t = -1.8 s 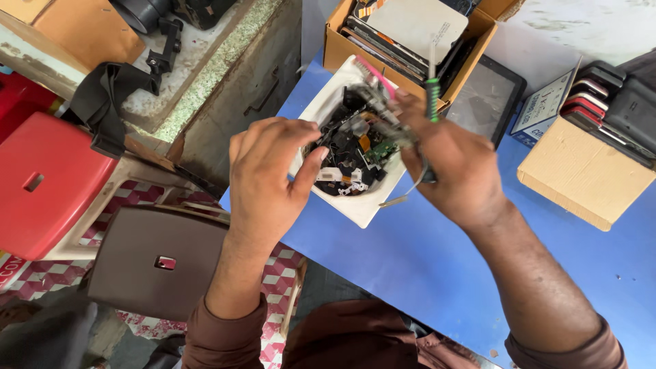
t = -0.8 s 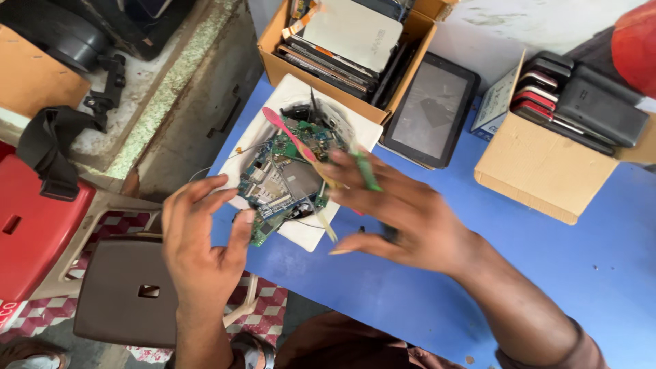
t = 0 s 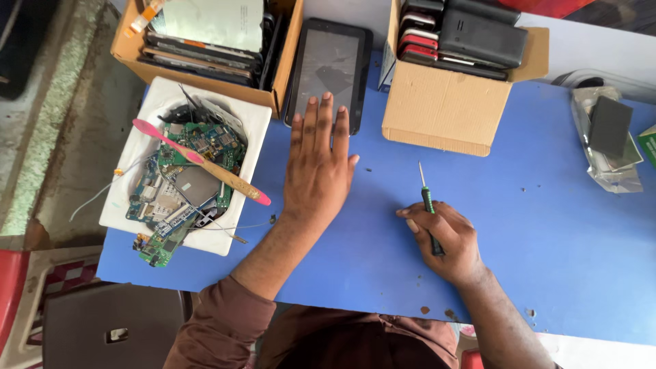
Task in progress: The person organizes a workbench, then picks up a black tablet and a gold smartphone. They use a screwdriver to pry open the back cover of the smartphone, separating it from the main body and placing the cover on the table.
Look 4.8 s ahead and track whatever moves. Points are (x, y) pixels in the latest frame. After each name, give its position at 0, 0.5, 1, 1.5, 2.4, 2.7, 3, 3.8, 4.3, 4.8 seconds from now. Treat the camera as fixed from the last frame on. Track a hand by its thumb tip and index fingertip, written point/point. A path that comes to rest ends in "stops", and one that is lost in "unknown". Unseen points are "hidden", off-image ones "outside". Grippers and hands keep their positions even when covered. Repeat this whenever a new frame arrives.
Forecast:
green and black screwdriver: (428, 207) (437, 210) (455, 198) (467, 191) (452, 201) (446, 204) (444, 203) (462, 237) (465, 222) (469, 207)
cracked grey tablet screen panel: (329, 78) (335, 109) (358, 222) (381, 207) (308, 216) (296, 201) (283, 194) (271, 183) stops
black RCA tablet: hidden (329, 77) (329, 77) (329, 77) (329, 77) (329, 77) (329, 77) (328, 68) (361, 123) (397, 182)
left hand: (355, 157)/(340, 110) (338, 158)/(343, 131) (314, 237)/(318, 223) (333, 217)/(341, 206) (315, 264)/(324, 242) (298, 259)/(309, 230) (287, 257)/(297, 222) (358, 137)/(337, 92) unknown
right hand: (414, 218)/(412, 215) (417, 219)/(421, 219) (429, 211)/(434, 194) (435, 203)/(448, 181) (423, 210)/(424, 198) (419, 212)/(419, 202) (418, 213)/(416, 204) (437, 250)/(434, 238) (427, 250)/(428, 233) (445, 225)/(450, 202)

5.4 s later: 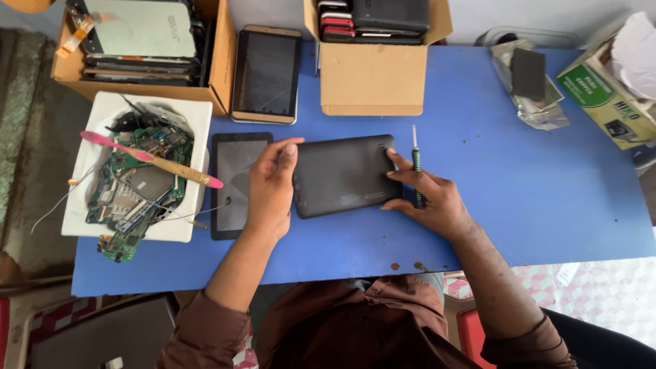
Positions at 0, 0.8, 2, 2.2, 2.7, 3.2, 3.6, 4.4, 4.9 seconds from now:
green and black screwdriver: (417, 167) (407, 173) (371, 157) (379, 160) (381, 151) (376, 155) (349, 160) stops
black RCA tablet: (346, 175) (331, 174) (280, 156) (280, 155) (281, 153) (280, 157) (288, 175) (259, 151) (255, 159)
left hand: (294, 146)/(305, 141) (336, 229)/(296, 125) (274, 181)/(232, 122) (274, 183)/(230, 122) (269, 183)/(228, 121) (258, 184)/(234, 122) (260, 180)/(254, 125) (241, 183)/(280, 127) (278, 205)/(269, 123)
right hand: (384, 206)/(393, 173) (387, 200)/(392, 172) (383, 184)/(381, 159) (392, 174)/(388, 156) (402, 164)/(397, 148) (393, 169)/(393, 150) (352, 234)/(342, 186) (345, 199)/(335, 180) (333, 208)/(327, 169)

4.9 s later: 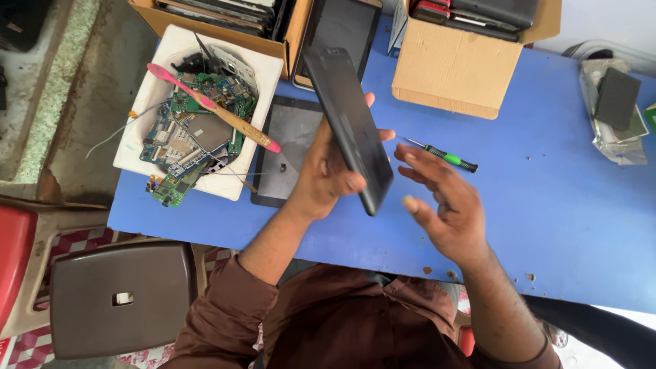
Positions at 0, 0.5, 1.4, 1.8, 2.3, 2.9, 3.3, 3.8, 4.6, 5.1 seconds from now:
black RCA tablet: (348, 128) (368, 184) (383, 200) (366, 191) (377, 175) (349, 134) (346, 123) (350, 114) (351, 117) (346, 120)
left hand: (359, 184)/(352, 90) (275, 225)/(363, 140) (346, 278)/(371, 212) (334, 221)/(336, 192) (338, 190)/(387, 184) (364, 175)/(329, 95) (377, 177)/(317, 92) (393, 176)/(326, 86) (398, 189)/(326, 84) (384, 183)/(313, 82)
right hand: (402, 198)/(406, 155) (390, 210)/(414, 147) (395, 169)/(441, 109) (449, 176)/(436, 159) (424, 121)/(420, 105) (366, 218)/(361, 148) (379, 209)/(374, 153) (396, 201)/(389, 138) (395, 203)/(393, 143) (386, 200)/(385, 157)

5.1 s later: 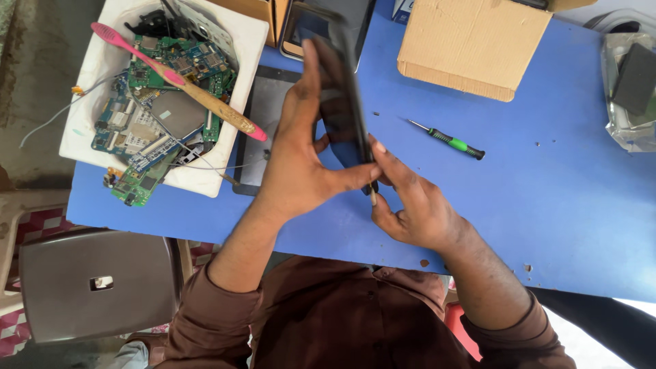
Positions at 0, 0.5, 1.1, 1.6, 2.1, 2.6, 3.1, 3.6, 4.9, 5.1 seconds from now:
black RCA tablet: (340, 100) (333, 101) (332, 104) (348, 105) (329, 119) (327, 118) (314, 114) stops
left hand: (382, 174)/(301, 52) (369, 166)/(296, 51) (364, 163)/(307, 65) (365, 162)/(303, 75) (369, 185)/(330, 89) (365, 190)/(343, 92) (332, 178)/(335, 86) (341, 169)/(339, 92) (361, 181)/(332, 91) (354, 180)/(334, 91)
right hand: (382, 190)/(383, 145) (387, 203)/(383, 158) (374, 184)/(376, 157) (399, 177)/(401, 144) (379, 180)/(374, 162) (384, 177)/(378, 164) (386, 171)/(403, 140) (385, 162)/(392, 146) (374, 162)/(379, 142) (382, 158)/(383, 142)

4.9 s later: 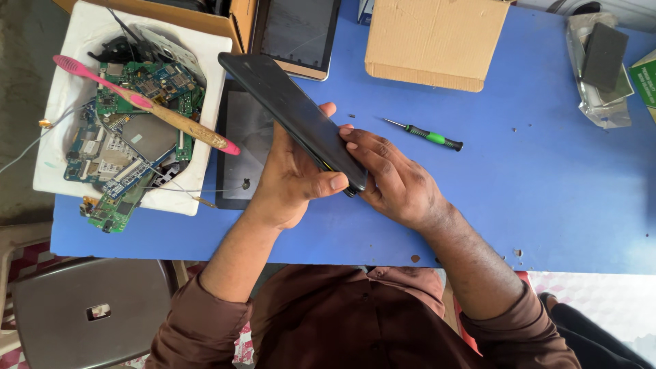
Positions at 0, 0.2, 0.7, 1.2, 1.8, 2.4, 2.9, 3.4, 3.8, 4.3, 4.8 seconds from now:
black RCA tablet: (294, 121) (293, 120) (296, 123) (294, 123) (295, 123) (327, 138) (331, 133) (381, 106) (378, 100) (376, 110) (391, 115)
left hand: (342, 184)/(309, 97) (335, 184)/(311, 97) (331, 188)/(325, 102) (331, 194)/(327, 102) (327, 182)/(319, 103) (333, 195)/(352, 120) (365, 201)/(345, 110) (398, 195)/(353, 50) (398, 189)/(354, 61) (397, 187)/(349, 65) (389, 192)/(367, 80)
right hand: (355, 164)/(357, 144) (363, 160)/(361, 144) (352, 165)/(363, 147) (377, 160)/(366, 148) (399, 160)/(385, 152) (385, 199)/(381, 162) (382, 211)/(385, 148) (396, 194)/(398, 136) (386, 179)/(397, 128) (400, 164)/(400, 131) (392, 172)/(414, 115)

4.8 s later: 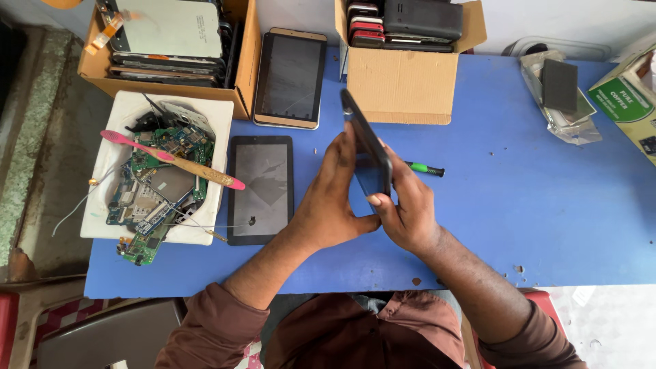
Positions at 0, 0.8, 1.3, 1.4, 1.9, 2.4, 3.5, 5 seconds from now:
black RCA tablet: (368, 149) (370, 154) (380, 157) (380, 158) (382, 160) (382, 159) (362, 148) (366, 159)
left hand: (379, 215)/(344, 124) (386, 216)/(344, 126) (379, 218)/(358, 135) (381, 218)/(360, 135) (382, 217)/(362, 135) (386, 216)/(361, 135) (386, 215)/(341, 130) (381, 225)/(359, 139)
right hand: (373, 194)/(386, 147) (395, 195)/(387, 148) (402, 198)/(397, 139) (405, 200)/(396, 141) (415, 198)/(405, 154) (414, 194)/(408, 158) (385, 188)/(387, 152) (390, 196)/(396, 141)

